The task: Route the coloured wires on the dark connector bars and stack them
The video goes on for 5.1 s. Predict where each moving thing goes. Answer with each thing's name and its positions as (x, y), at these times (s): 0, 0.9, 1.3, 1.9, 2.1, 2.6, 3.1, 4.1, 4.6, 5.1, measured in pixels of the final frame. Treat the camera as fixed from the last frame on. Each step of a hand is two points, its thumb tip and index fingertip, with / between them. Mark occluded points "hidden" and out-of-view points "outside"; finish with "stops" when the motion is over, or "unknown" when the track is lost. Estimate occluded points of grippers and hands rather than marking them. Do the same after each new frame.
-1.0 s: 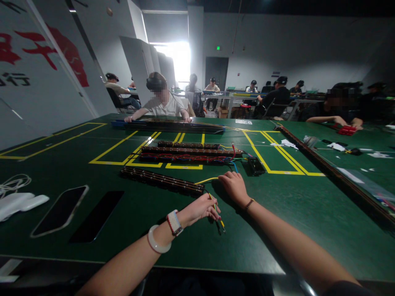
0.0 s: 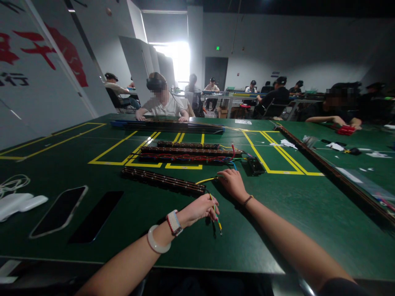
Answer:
left hand: (219, 200)/(217, 204) (210, 195)/(208, 202) (212, 198)/(206, 205) (217, 199)/(210, 212) (219, 198)/(214, 211) (216, 193)/(219, 201) (213, 193)/(216, 197) (213, 189)/(213, 197) (211, 195)/(206, 203) (213, 193)/(208, 206)
right hand: (219, 178)/(218, 176) (217, 181)/(219, 181) (216, 182)/(217, 181) (210, 192)/(210, 180) (212, 190)/(212, 185) (213, 190)/(212, 188) (212, 196)/(208, 194) (216, 183)/(213, 181) (217, 182)/(212, 181) (207, 193)/(204, 179)

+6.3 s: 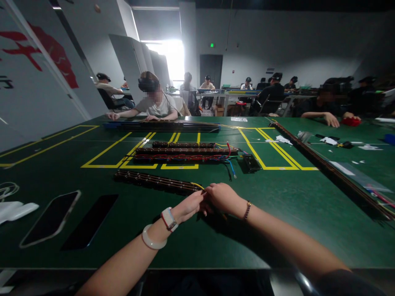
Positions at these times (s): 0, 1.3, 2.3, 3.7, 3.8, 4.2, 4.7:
left hand: (212, 192)/(212, 198) (206, 194)/(203, 201) (217, 186)/(219, 201) (213, 186)/(213, 193) (211, 183)/(212, 191) (210, 188)/(207, 195) (194, 183)/(192, 172)
right hand: (210, 195)/(209, 196) (210, 185)/(206, 181) (211, 189)/(208, 187) (213, 176)/(214, 177) (214, 176)/(215, 176) (214, 176)/(214, 177) (214, 175)/(212, 168)

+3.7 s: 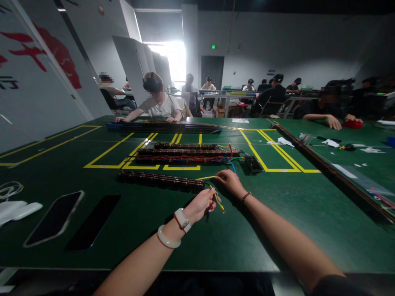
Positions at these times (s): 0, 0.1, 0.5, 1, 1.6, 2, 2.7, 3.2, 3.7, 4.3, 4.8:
dark connector bar with yellow and green wires: (161, 180) (161, 180) (161, 179) (163, 179) (176, 165) (177, 165) (176, 166) (188, 172) (228, 189) (250, 195) (251, 191)
dark connector bar with red and blue wires: (180, 160) (180, 160) (180, 160) (180, 160) (180, 160) (178, 157) (175, 159) (186, 164) (232, 181) (256, 187) (256, 184)
long dark connector bar with red-tied wires: (183, 153) (183, 153) (183, 153) (183, 153) (183, 153) (183, 151) (181, 154) (192, 158) (239, 173) (267, 184) (267, 183)
short dark connector bar with yellow wire: (185, 146) (185, 146) (185, 146) (185, 146) (185, 146) (184, 145) (182, 148) (193, 152) (239, 165) (264, 172) (265, 172)
small black box module: (252, 166) (252, 166) (252, 166) (252, 166) (252, 166) (252, 166) (252, 166) (265, 171) hidden hidden hidden
left hand: (216, 189)/(216, 195) (213, 186)/(214, 193) (213, 190)/(209, 197) (196, 185)/(194, 173) (204, 170)/(203, 165) (195, 169)/(192, 156) (193, 170)/(189, 156) (200, 177)/(200, 162) (244, 202)/(247, 183) (214, 173)/(216, 165) (193, 177)/(196, 169)
right hand: (215, 178)/(216, 178) (216, 178)/(217, 178) (216, 178)/(216, 179) (216, 177)/(214, 170) (219, 165)/(216, 160) (195, 152)/(197, 146) (189, 155)/(191, 151) (198, 160)/(202, 157) (249, 180)/(252, 178) (235, 192)/(229, 179) (238, 181)/(226, 171)

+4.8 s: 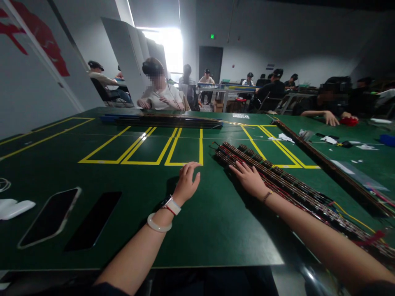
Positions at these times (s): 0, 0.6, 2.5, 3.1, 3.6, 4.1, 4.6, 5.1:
dark connector bar with yellow and green wires: (256, 186) (282, 177) (280, 173) stops
dark connector bar with red and blue wires: (264, 180) (289, 172) (293, 168) (297, 155) (279, 147) (204, 171) (159, 166) (154, 169)
long dark connector bar with red-tied wires: (274, 178) (297, 171) (301, 168) stops
short dark connector bar with yellow wire: (272, 168) (294, 160) (294, 156) stops
left hand: (198, 173)/(201, 165) (199, 176)/(203, 170) (202, 177)/(206, 176) (202, 177)/(206, 176) (202, 176)/(204, 167) (204, 178)/(206, 166) (168, 162)/(169, 154) (182, 164)/(184, 162)
right hand: (242, 176)/(230, 166) (265, 163)/(260, 156) (285, 169)/(294, 173) (297, 160)/(302, 160) (278, 147)/(287, 157) (213, 172)/(219, 173) (165, 166)/(164, 163) (186, 163)/(187, 158)

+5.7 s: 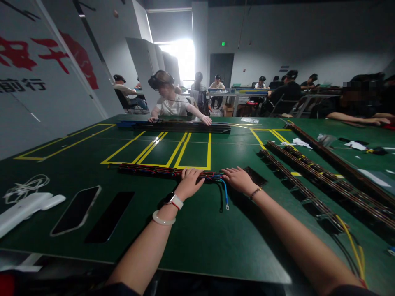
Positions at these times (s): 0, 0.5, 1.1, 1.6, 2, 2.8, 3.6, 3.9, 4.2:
dark connector bar with red and blue wires: (168, 172) (162, 174) stops
small black box module: (255, 177) (255, 177) (255, 177) (255, 177) hidden hidden (241, 165) (238, 163) (245, 174)
left hand: (204, 179)/(204, 172) (198, 173)/(197, 178) (217, 190)/(217, 181) (218, 188)/(214, 192) (223, 191)/(228, 198) unknown
right hand: (223, 177)/(221, 171) (217, 184)/(216, 177) (221, 184)/(222, 181) (220, 184)/(228, 177) (221, 187)/(228, 183) (219, 198)/(223, 191) (223, 175)/(218, 176) (222, 174)/(217, 175) (230, 191)/(221, 186)

